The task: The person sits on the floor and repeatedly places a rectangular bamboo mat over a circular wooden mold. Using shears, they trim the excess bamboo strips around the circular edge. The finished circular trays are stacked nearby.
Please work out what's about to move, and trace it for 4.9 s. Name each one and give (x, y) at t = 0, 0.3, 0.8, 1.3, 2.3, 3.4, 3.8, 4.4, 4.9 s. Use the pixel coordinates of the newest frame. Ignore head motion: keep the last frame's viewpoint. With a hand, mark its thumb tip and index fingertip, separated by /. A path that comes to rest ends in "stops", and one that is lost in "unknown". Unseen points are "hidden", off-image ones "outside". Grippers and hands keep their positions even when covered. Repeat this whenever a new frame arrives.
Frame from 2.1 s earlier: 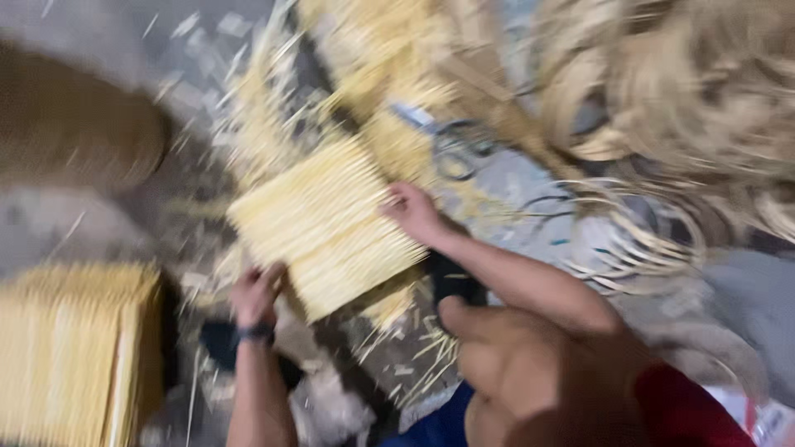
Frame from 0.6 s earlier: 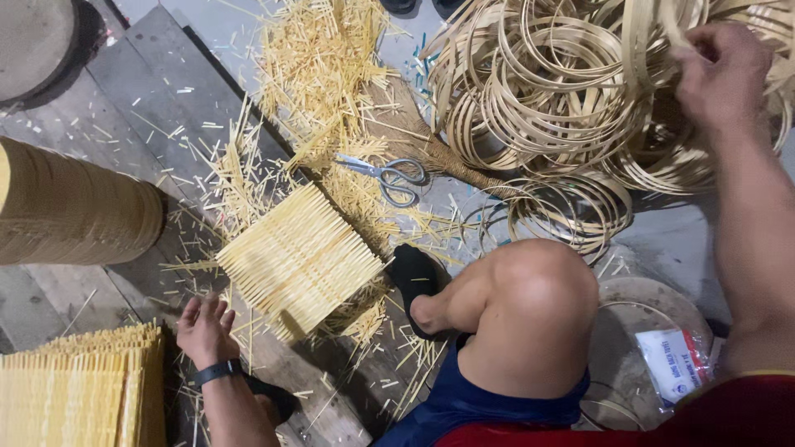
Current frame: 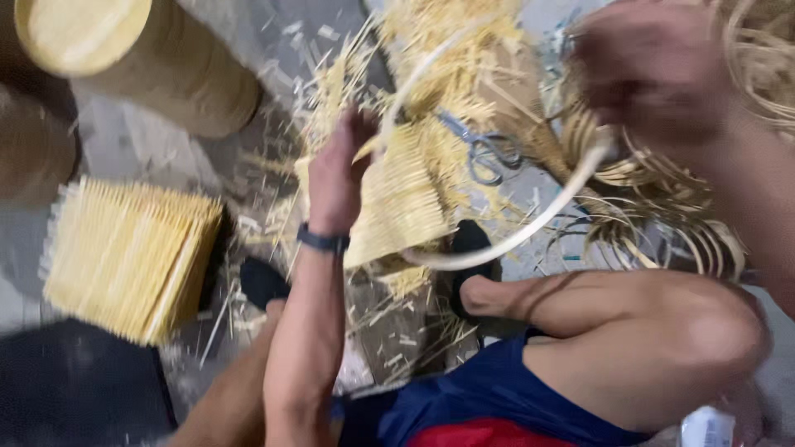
woven bamboo mat: (388, 196) (388, 196) (388, 196) (388, 196) (388, 196) (388, 196) (393, 168) (385, 182) (385, 187)
thin bamboo hoop: (494, 139) (389, 125) (384, 157) (380, 165) (383, 179) (385, 189) (392, 179) (385, 185) (386, 190)
left hand: (337, 130)/(353, 108) (305, 134)/(331, 140) (296, 164)/(308, 190) (299, 162)/(310, 183) (338, 197)/(331, 194) (340, 200)/(333, 195) (363, 138)/(362, 136) (364, 136)/(364, 146) (366, 142)/(358, 156)
right hand: (546, 156)/(534, 173) (440, 51)/(431, 77) (453, 85)/(443, 118) (438, 116)/(433, 139) (425, 163)/(426, 154) (420, 176)/(424, 162) (369, 235)/(359, 198) (383, 129)/(392, 139) (397, 135)/(402, 154)

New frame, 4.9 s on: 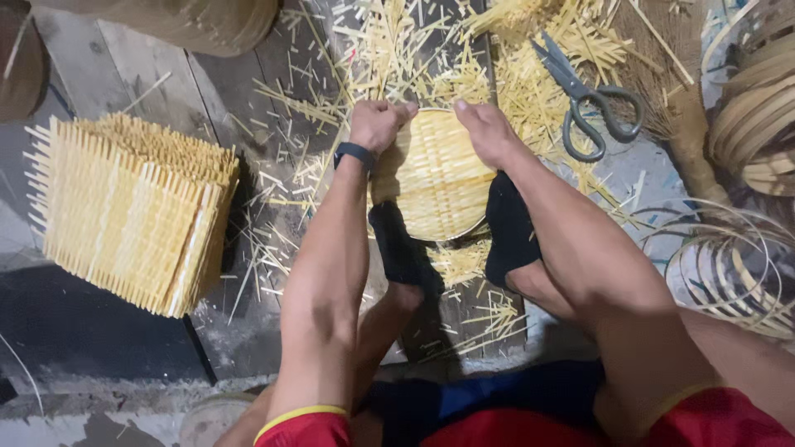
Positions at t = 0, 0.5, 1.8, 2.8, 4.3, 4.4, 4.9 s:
woven bamboo mat: (435, 174) (444, 182) (440, 168) (453, 173) (447, 180) stops
large metal shears: (586, 99) (586, 99) (586, 113) (540, 164) (524, 146) (524, 144) (503, 137)
round wooden mold: hidden hidden (443, 174) (456, 177) (460, 182) stops
left hand: (414, 107)/(400, 124) (393, 128)/(368, 118) (432, 236)/(440, 219) (469, 208)/(428, 152) (468, 222)/(444, 153) (462, 223)/(452, 154) (441, 228)/(469, 158)
right hand: (459, 105)/(459, 125) (391, 114)/(393, 119) (591, 173)/(603, 149) (543, 187)/(563, 151) (544, 153)/(556, 140) (538, 153)/(554, 135) (527, 146)/(547, 141)

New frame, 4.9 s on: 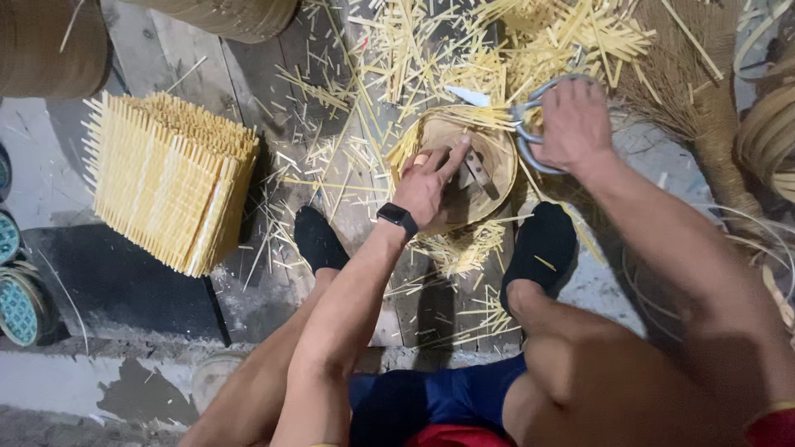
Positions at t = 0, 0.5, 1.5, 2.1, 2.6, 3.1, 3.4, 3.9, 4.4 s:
woven bamboo mat: (452, 164) (449, 157) (444, 161) (450, 168) (443, 175) (446, 175) (448, 171) (460, 189) (463, 190)
large metal shears: (517, 114) (515, 112) (529, 123) (517, 125) (513, 130) (523, 125) (598, 84) (590, 106) (590, 106)
round wooden mold: (460, 169) (454, 159) (444, 169) (452, 172) (443, 177) (446, 175) (448, 172) (458, 192) (462, 192)
left hand: (440, 209)/(465, 139) (474, 191)/(416, 134) (468, 200)/(420, 140) (451, 210)/(448, 141) (439, 210)/(452, 146) (460, 215)/(435, 139) (456, 189)/(422, 133) (445, 138)/(446, 129) (449, 139)/(449, 130)
right hand: (545, 124)/(570, 118) (544, 138)/(568, 109) (551, 130)/(574, 131) (539, 146)/(564, 119) (540, 138)/(557, 121) (545, 136)/(566, 120) (570, 124)/(592, 112) (503, 166)/(513, 166) (508, 163)/(516, 165)

